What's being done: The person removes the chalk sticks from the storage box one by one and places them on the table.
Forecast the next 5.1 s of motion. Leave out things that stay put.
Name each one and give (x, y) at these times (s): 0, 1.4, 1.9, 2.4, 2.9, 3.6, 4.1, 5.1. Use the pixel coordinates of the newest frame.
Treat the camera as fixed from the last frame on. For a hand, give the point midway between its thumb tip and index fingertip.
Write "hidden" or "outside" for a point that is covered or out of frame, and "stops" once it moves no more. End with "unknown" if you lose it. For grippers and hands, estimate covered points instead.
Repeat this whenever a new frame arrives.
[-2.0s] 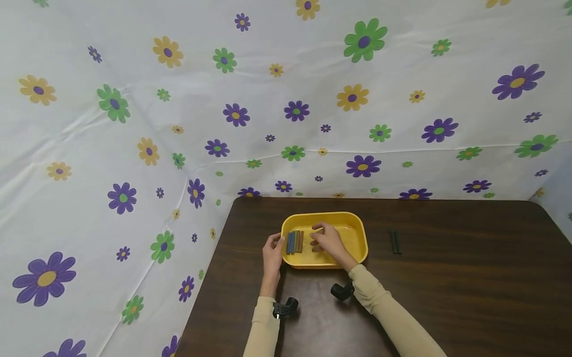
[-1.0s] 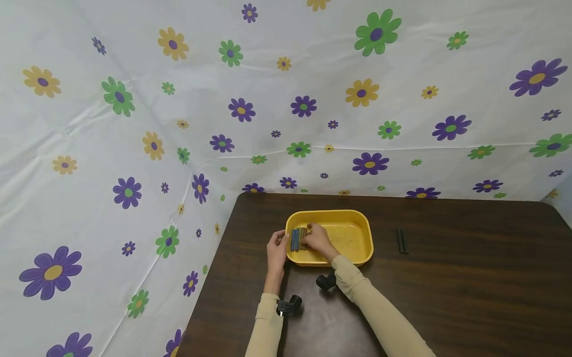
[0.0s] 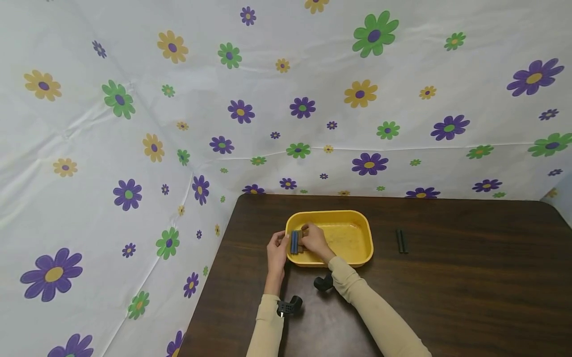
brown chalk stick: (302, 241) (307, 236) (313, 230) (321, 227) (331, 223) (351, 225) (365, 226) (395, 227)
right hand: (300, 238) (306, 232) (314, 224) (323, 220) (334, 217) (352, 218) (366, 219) (398, 222)

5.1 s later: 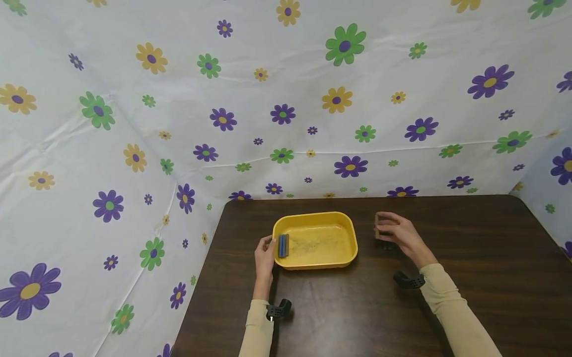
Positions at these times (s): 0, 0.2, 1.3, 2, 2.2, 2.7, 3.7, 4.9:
brown chalk stick: (376, 226) (382, 227) (393, 237) stops
right hand: (379, 221) (384, 222) (395, 233) (393, 234) (393, 234) (395, 227) (372, 219) (320, 234)

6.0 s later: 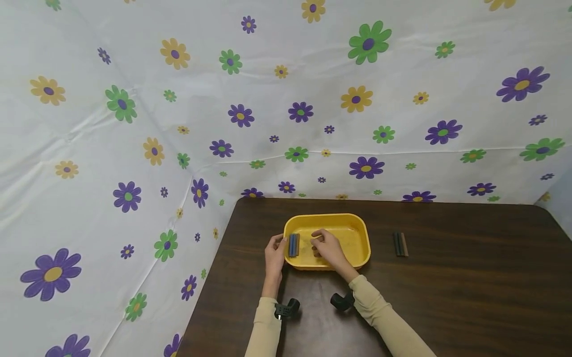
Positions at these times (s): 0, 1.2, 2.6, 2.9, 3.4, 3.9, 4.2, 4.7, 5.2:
brown chalk stick: (298, 244) (297, 244) (297, 244) (297, 244) (297, 244) (297, 243) (300, 241) (304, 235) (318, 229)
right hand: (311, 240) (298, 239) (295, 240) (295, 239) (294, 239) (296, 237) (299, 235) (303, 230) (318, 223)

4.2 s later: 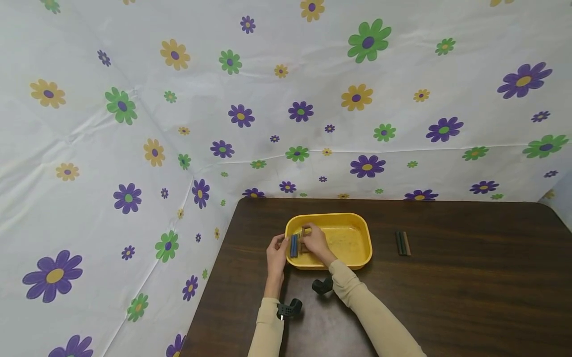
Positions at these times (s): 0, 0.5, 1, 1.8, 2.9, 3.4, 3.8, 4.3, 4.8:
brown chalk stick: (301, 241) (305, 235) (319, 229) (349, 223) (389, 225) (408, 233) (414, 239) stops
right hand: (300, 235) (304, 229) (319, 223) (348, 215) (389, 218) (408, 225) (416, 232) (417, 236) (415, 239)

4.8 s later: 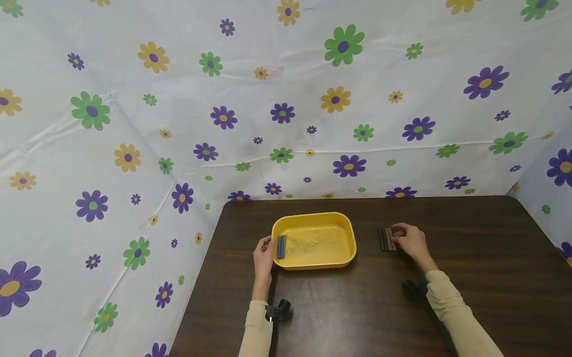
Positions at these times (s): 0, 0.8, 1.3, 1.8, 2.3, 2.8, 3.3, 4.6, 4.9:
right hand: (396, 235) (392, 221) (378, 216) (362, 219) (339, 225) (316, 233) (302, 236) (282, 245) (280, 244)

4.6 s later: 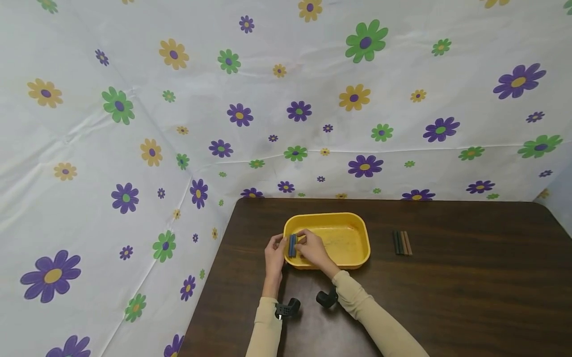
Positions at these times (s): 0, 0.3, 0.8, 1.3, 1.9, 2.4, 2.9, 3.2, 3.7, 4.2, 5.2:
blue chalk stick: (294, 246) (294, 246) (293, 245) (293, 245) (294, 245) (294, 245) (295, 245) (299, 243) (308, 236) (321, 228) (348, 225)
right hand: (295, 243) (293, 243) (291, 243) (293, 242) (296, 241) (294, 244) (296, 244) (299, 241) (307, 234) (319, 224) (347, 219)

